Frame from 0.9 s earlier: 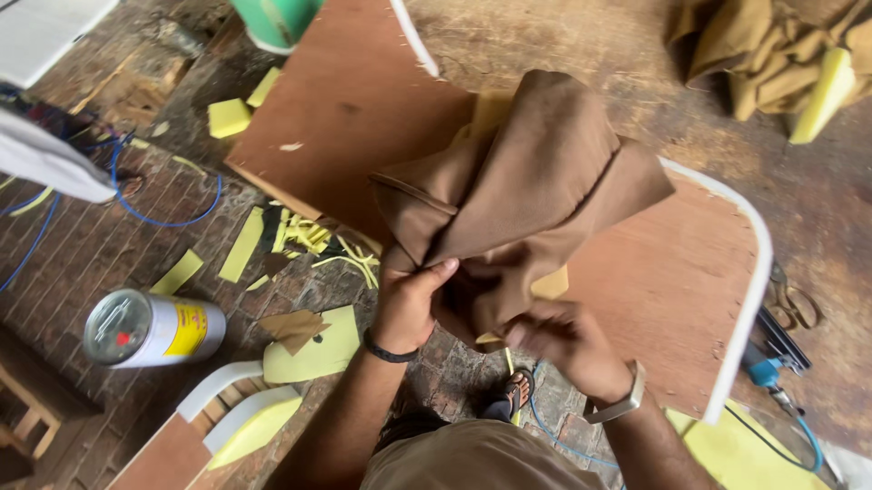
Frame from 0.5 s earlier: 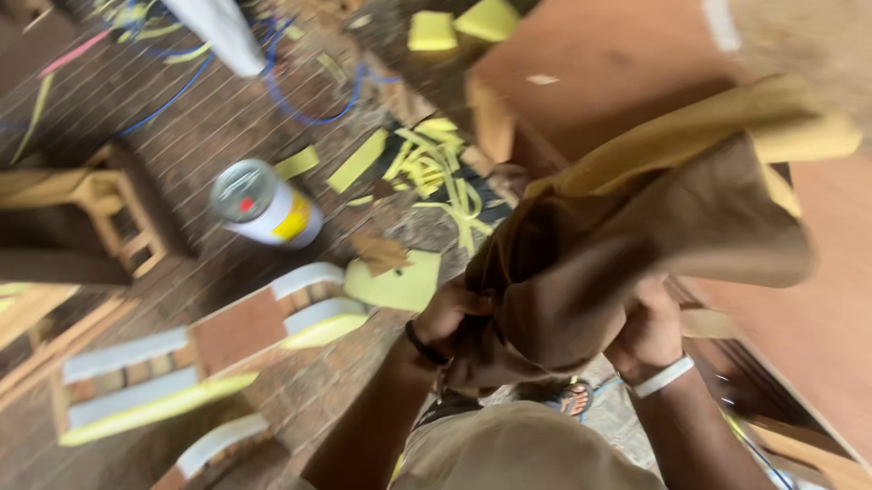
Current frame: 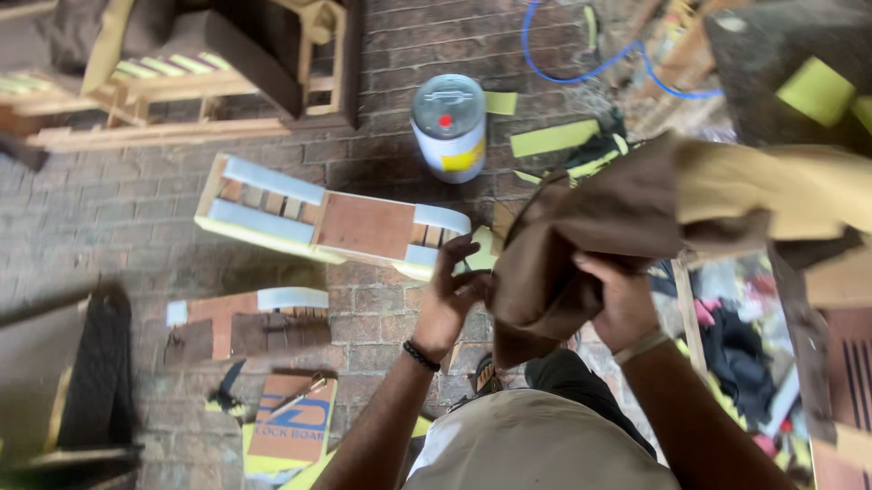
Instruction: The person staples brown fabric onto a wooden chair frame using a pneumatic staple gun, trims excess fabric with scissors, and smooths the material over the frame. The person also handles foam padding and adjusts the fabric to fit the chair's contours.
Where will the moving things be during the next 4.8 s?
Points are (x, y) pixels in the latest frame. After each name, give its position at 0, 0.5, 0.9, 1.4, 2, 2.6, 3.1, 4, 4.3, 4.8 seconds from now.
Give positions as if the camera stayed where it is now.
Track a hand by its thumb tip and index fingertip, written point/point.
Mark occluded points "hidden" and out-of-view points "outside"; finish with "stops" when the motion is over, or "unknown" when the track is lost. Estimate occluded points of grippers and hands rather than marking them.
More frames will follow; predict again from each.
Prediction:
brown fabric cover with tan backing: (627, 231) (361, 163) (285, 131) (259, 72) (214, 27) outside outside outside outside hidden
tan and brown fabric cover: hidden (270, 43) (270, 43) (270, 43) (270, 43) (270, 43) (275, 37) (274, 46) (242, 81) (234, 141)
left hand: (490, 288)/(463, 239) (336, 188)/(327, 180) (266, 127)/(261, 130) (232, 51)/(214, 46) outside/(167, 7) (258, 56)/(255, 64) (256, 70)/(261, 74) (265, 53)/(249, 63) (258, 83)/(239, 87) (218, 161)/(210, 192)
right hand: (582, 260)/(590, 231) (345, 157)/(342, 151) (283, 71)/(288, 83) (241, 47)/(245, 56) (282, 29)/(292, 40) (271, 72)/(278, 72) (287, 68)/(289, 71) (272, 46)/(270, 56) (243, 70)/(238, 84) (224, 141)/(176, 163)

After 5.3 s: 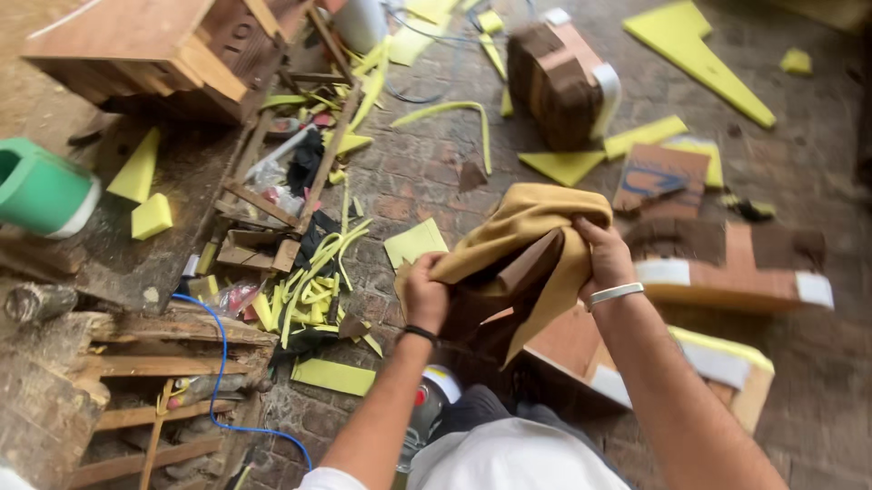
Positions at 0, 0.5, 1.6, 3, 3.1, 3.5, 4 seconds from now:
tan and brown fabric cover: (515, 265) (411, 86) outside outside outside outside outside
large plywood chair side frame: (170, 52) (170, 52) (170, 52) (170, 52) (170, 52) outside (316, 39)
left hand: (439, 267)/(449, 253) (309, 92)/(318, 82) outside outside outside outside outside
right hand: (580, 214)/(575, 204) (490, 66)/(502, 26) outside unknown

